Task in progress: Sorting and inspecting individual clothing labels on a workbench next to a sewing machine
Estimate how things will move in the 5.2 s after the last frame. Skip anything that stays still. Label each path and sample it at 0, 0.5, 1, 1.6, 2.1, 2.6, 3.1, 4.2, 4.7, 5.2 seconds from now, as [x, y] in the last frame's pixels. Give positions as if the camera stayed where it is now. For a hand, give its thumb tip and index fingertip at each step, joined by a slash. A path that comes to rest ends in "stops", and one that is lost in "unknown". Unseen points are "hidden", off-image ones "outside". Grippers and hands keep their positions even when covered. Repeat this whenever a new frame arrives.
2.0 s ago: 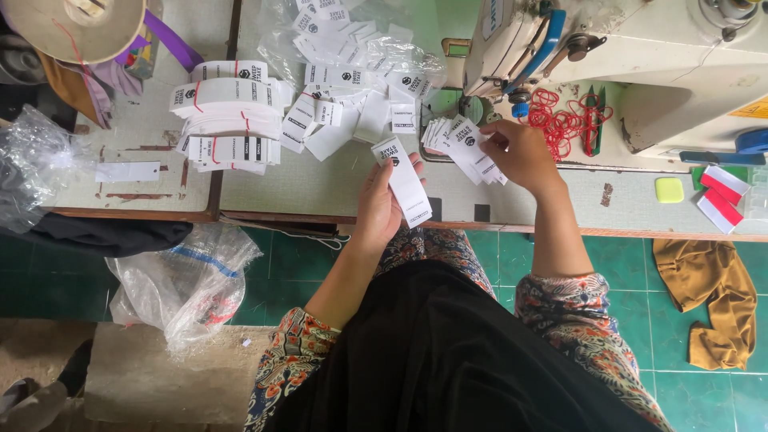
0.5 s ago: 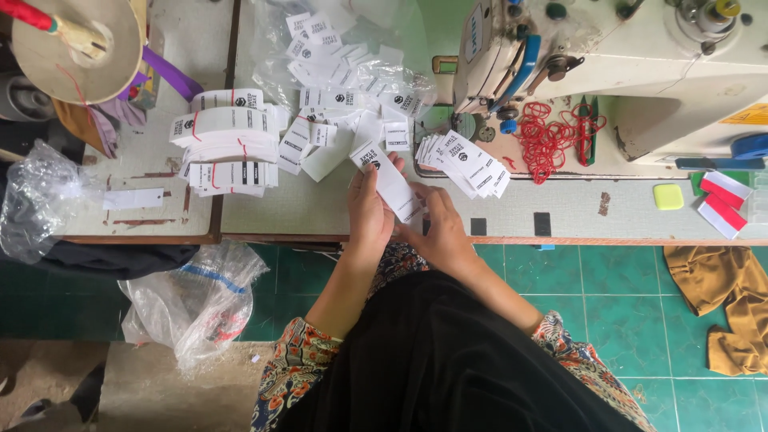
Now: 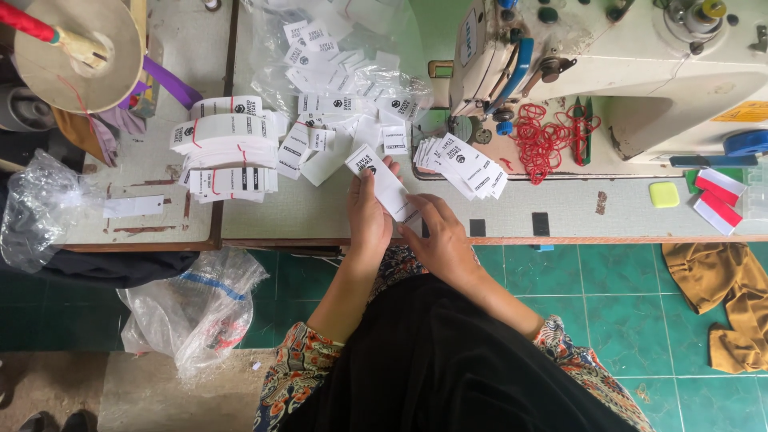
stack of white clothing labels: [383, 184] [382, 185] [381, 183] [380, 184] [388, 184] [395, 184] [393, 183] [399, 193] stops
white printed clothing label: hidden hidden hidden hidden hidden hidden hidden [420, 194] [476, 165] [471, 164]
left hand: [367, 170]/[375, 159] [368, 171]/[374, 161] [366, 171]/[372, 161] [365, 171]/[375, 160] [373, 170]/[378, 158] [378, 170]/[384, 159] [376, 168]/[381, 156] [387, 173]/[393, 164] [386, 172]/[390, 160] [392, 174]/[400, 162]
right hand: [402, 225]/[410, 195] [404, 224]/[410, 191] [415, 220]/[423, 196] [410, 222]/[415, 205] [409, 220]/[419, 198] [412, 221]/[426, 191] [418, 229]/[424, 196] [431, 199]/[426, 189] [469, 172]/[470, 159] [428, 206]/[423, 189]

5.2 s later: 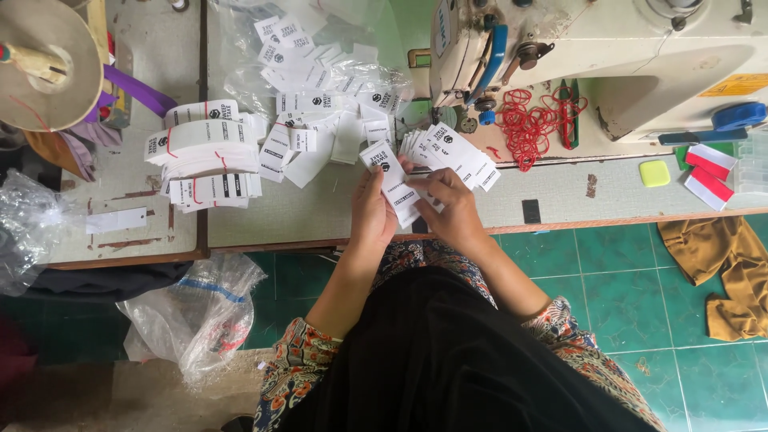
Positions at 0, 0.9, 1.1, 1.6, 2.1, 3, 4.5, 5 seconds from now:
white printed clothing label: [420, 190] [475, 146] [467, 140] [467, 140] [467, 140] [467, 140] [467, 140] hidden
left hand: [380, 167]/[387, 154] [383, 172]/[390, 161] [374, 167]/[381, 155] [363, 164]/[369, 150] [361, 165]/[366, 153] [363, 167]/[371, 156] [367, 167]/[376, 157] [378, 176]/[381, 162]
right hand: [418, 199]/[411, 181] [475, 150]/[476, 133] [429, 197]/[423, 184] [398, 222]/[413, 187] [405, 221]/[414, 192] [420, 213]/[409, 197] [410, 203]/[403, 182] [462, 171]/[456, 148]

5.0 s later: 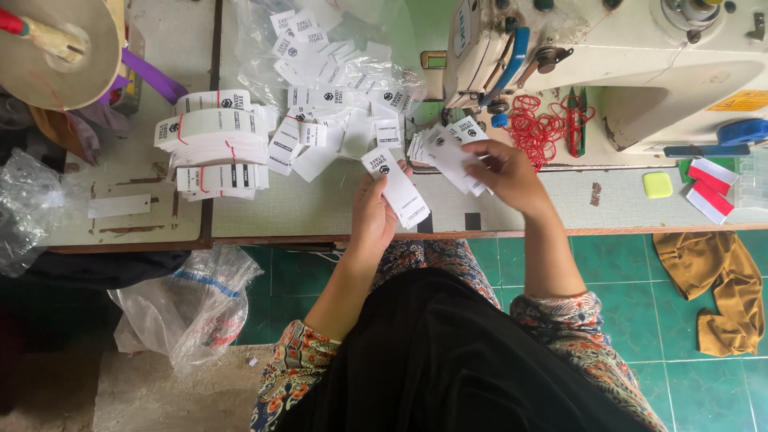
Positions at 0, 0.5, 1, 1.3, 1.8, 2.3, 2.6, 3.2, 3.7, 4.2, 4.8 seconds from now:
stack of white clothing labels: [396, 187] [388, 173] [386, 173] [389, 173] [393, 177] [398, 182] [401, 180] [403, 184] [395, 193] [394, 190] [395, 186]
white printed clothing label: hidden hidden hidden hidden hidden hidden hidden hidden [408, 195] [451, 167] [460, 147]
left hand: [384, 175]/[387, 162] [378, 168]/[380, 153] [380, 168]/[378, 150] [386, 170]/[385, 150] [397, 180]/[390, 154] [404, 202]/[385, 146] [404, 203]/[381, 143] [408, 193]/[390, 142] [397, 181]/[390, 160] [395, 181]/[381, 159] [393, 177]/[392, 162]
right hand: [468, 174]/[464, 151] [397, 209]/[419, 177] [403, 203]/[417, 180] [397, 207]/[418, 174] [401, 204]/[417, 178] [413, 197]/[418, 176] [415, 192]/[415, 177] [415, 195]/[414, 178] [398, 205]/[407, 171] [449, 175]/[445, 169] [417, 190]/[416, 171]

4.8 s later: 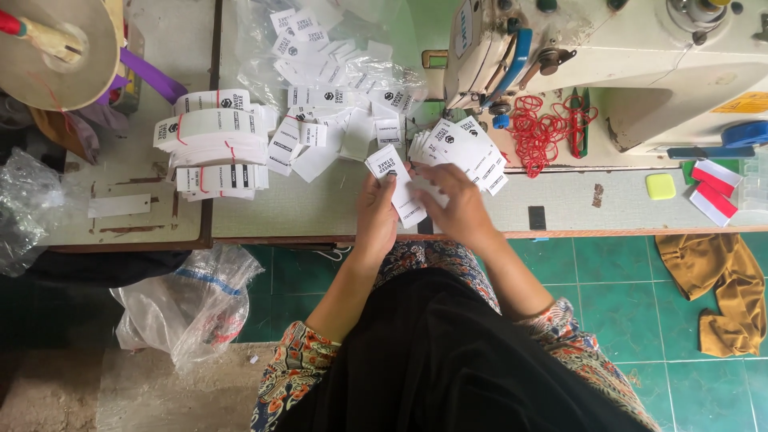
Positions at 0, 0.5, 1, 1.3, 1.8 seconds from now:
stack of white clothing labels: [397, 186] [413, 202] [411, 197] [402, 199] [400, 199]
white printed clothing label: hidden hidden [422, 194] [474, 169] [459, 158]
left hand: [395, 177]/[394, 162] [411, 190]/[418, 180] [412, 184]/[419, 174] [400, 185]/[404, 172] [400, 186]/[403, 173]
right hand: [419, 191]/[418, 171] [421, 187]/[418, 163] [437, 172]/[435, 170] [479, 146]/[476, 139] [432, 187]/[470, 122]

